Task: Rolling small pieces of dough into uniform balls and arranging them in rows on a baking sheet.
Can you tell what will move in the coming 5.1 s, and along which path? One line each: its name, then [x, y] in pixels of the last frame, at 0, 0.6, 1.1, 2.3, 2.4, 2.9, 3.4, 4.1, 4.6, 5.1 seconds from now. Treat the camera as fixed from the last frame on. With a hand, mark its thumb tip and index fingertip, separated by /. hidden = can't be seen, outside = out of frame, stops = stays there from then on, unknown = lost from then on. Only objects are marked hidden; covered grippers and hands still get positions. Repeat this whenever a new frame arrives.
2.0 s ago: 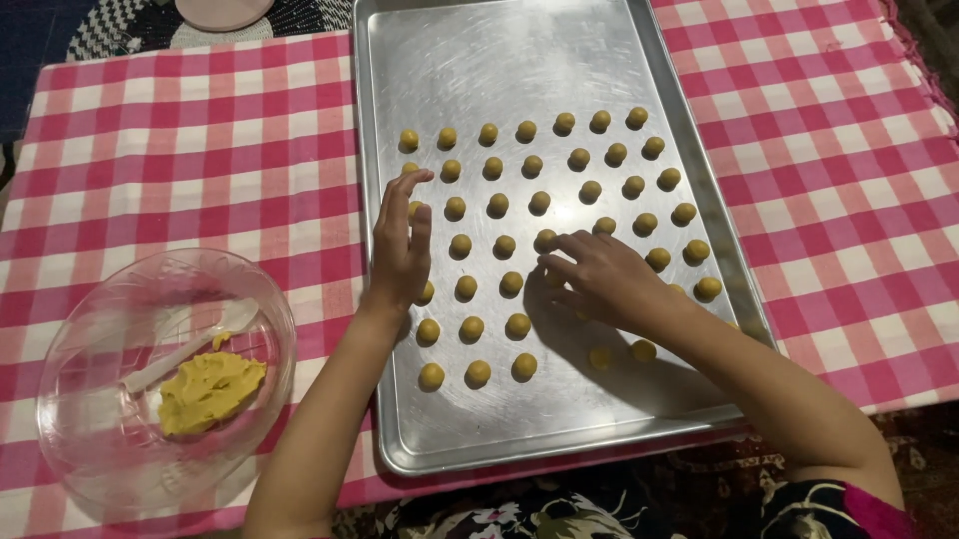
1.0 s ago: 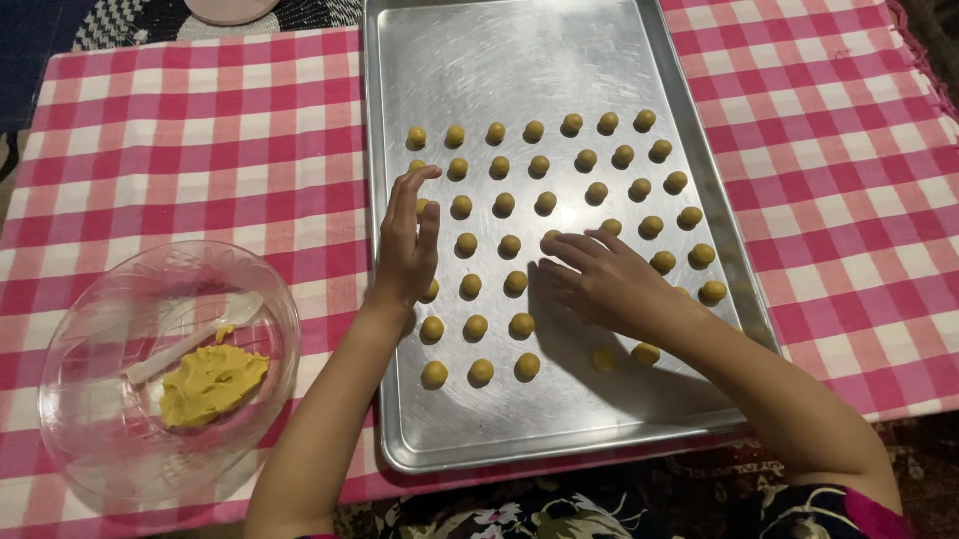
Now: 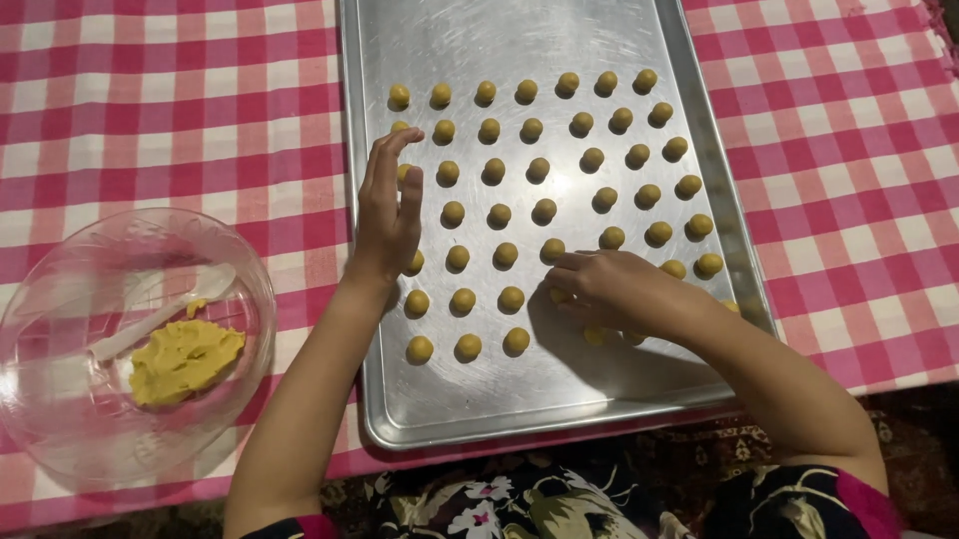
yellow dough ball: [595, 335] [591, 337] [563, 340] [565, 337] [553, 349] stops
yellow dough ball: [568, 84] [568, 84] [568, 84] [568, 84] [568, 84] [568, 84] [554, 97] stops
yellow dough ball: [581, 123] [581, 123] [581, 123] [581, 123] [581, 123] [581, 123] [581, 123] [571, 136] [567, 139] [562, 143]
left hand: [411, 172]/[422, 133] [409, 179]/[420, 137] [411, 175]/[418, 141] [412, 172]/[417, 136] [413, 172]/[419, 137] [447, 211]/[440, 164] [438, 210]/[436, 165] stops
right hand: [570, 307]/[553, 285] [603, 345]/[582, 324] [573, 343]/[562, 334] [583, 348]/[551, 327] [570, 344]/[548, 306] [585, 96]/[563, 76] [577, 128]/[546, 93] [577, 153]/[568, 133] [580, 157]/[568, 121] [589, 190]/[576, 166]

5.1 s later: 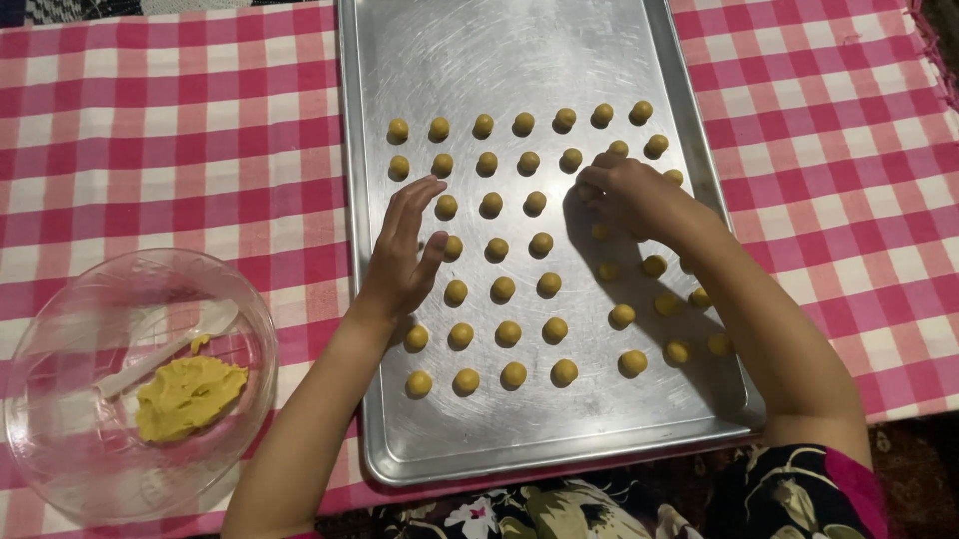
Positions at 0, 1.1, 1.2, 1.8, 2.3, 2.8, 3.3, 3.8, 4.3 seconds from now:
yellow dough ball: [587, 190] [570, 203] stops
yellow dough ball: [599, 231] [599, 231] [599, 231] [599, 231] [599, 231] [590, 239] [581, 246] stops
left hand: [441, 235]/[449, 190] [443, 234]/[446, 189] [443, 235]/[446, 190] [444, 235]/[449, 190] [458, 244]/[458, 195] [458, 244]/[459, 196] [459, 242]/[461, 196] stops
right hand: [596, 207]/[582, 184] [598, 211]/[586, 178] [600, 219]/[584, 168] [584, 176]/[565, 151] [611, 242]/[594, 218] [590, 245]/[583, 227] [591, 258]/[574, 221] [607, 287]/[597, 259] [610, 277]/[601, 266]

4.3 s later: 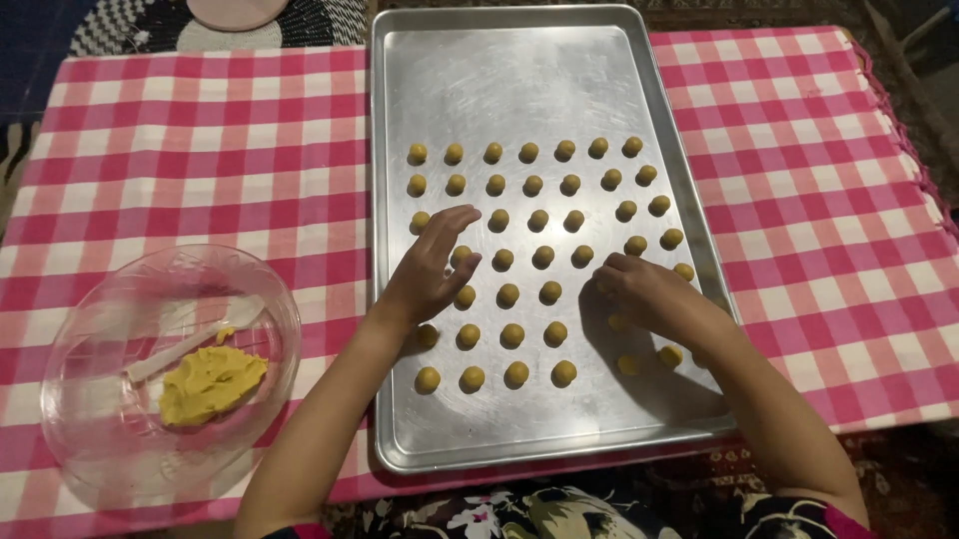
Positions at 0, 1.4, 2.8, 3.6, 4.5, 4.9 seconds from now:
yellow dough ball: [602, 281] [577, 296] stops
yellow dough ball: [617, 320] [616, 321] [582, 335] stops
yellow dough ball: [628, 364] [628, 364] [619, 359] [607, 366] [587, 376] [587, 376]
left hand: [478, 255]/[482, 216] [519, 283]/[525, 253] [516, 282]/[522, 251] [513, 277]/[520, 246] [504, 266]/[503, 234] [373, 274]/[350, 246]
right hand: [612, 293]/[603, 283] [619, 335]/[612, 318] [623, 371]/[615, 351] [611, 372]/[600, 353] [626, 327]/[616, 279] [707, 270]/[714, 252]

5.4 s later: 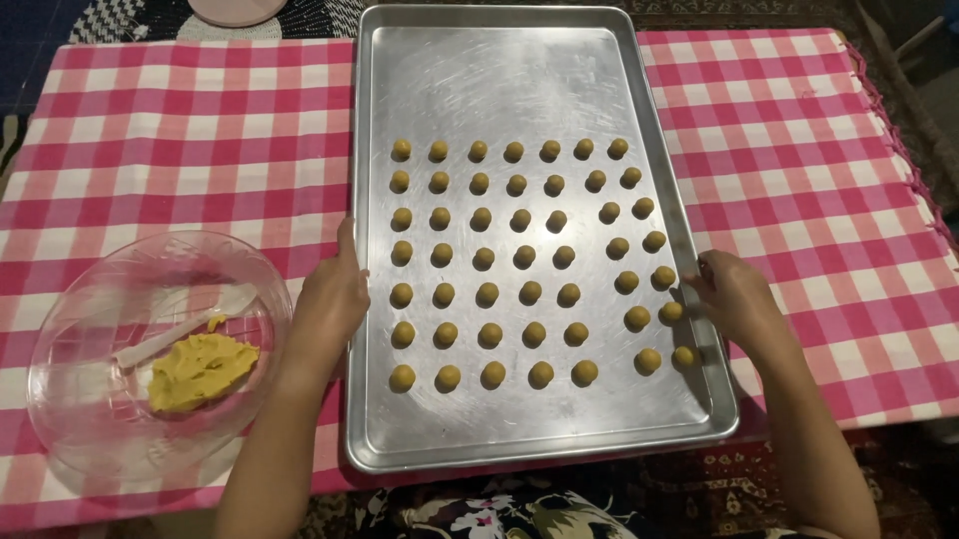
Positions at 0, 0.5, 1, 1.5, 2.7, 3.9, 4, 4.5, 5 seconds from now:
left hand: [360, 276]/[346, 220] [420, 266]/[415, 223] [436, 275]/[438, 237] stops
right hand: [688, 288]/[706, 288] [632, 162]/[617, 142] [580, 165]/[575, 152] [594, 157]/[581, 150] [605, 193]/[598, 164] [604, 185]/[578, 153] [600, 171]/[580, 145] [597, 198]/[589, 183] [610, 225]/[593, 204]

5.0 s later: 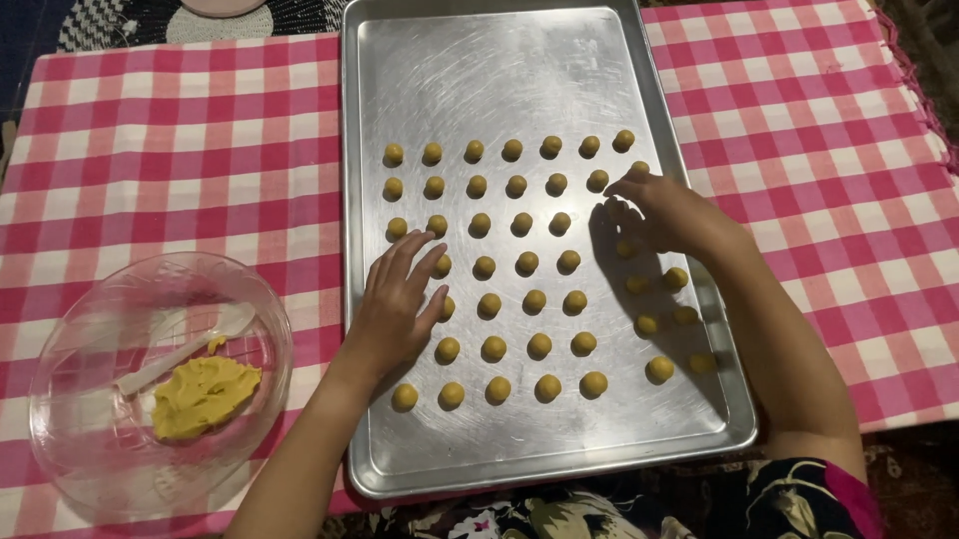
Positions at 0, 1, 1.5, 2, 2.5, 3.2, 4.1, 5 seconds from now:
right hand: [627, 222]/[609, 200] [624, 230]/[616, 204] [622, 203]/[605, 162] [632, 232]/[617, 152] [622, 225]/[618, 166] [586, 230]/[562, 232] [633, 257]/[621, 238] [627, 262]/[614, 233]

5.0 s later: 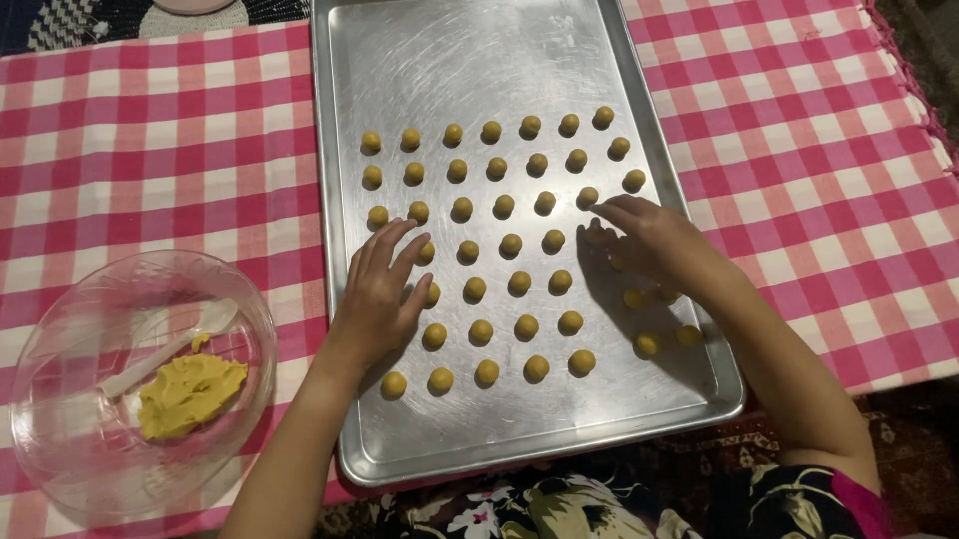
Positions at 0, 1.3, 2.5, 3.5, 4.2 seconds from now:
yellow dough ball: [634, 298] [636, 295] [610, 309] stops
yellow dough ball: [646, 344] [646, 344] [647, 337] [623, 350] [623, 350]
right hand: [610, 247]/[596, 219] [641, 312]/[631, 282] [649, 349]/[639, 325] [659, 154]/[648, 129] [620, 162]/[614, 143]

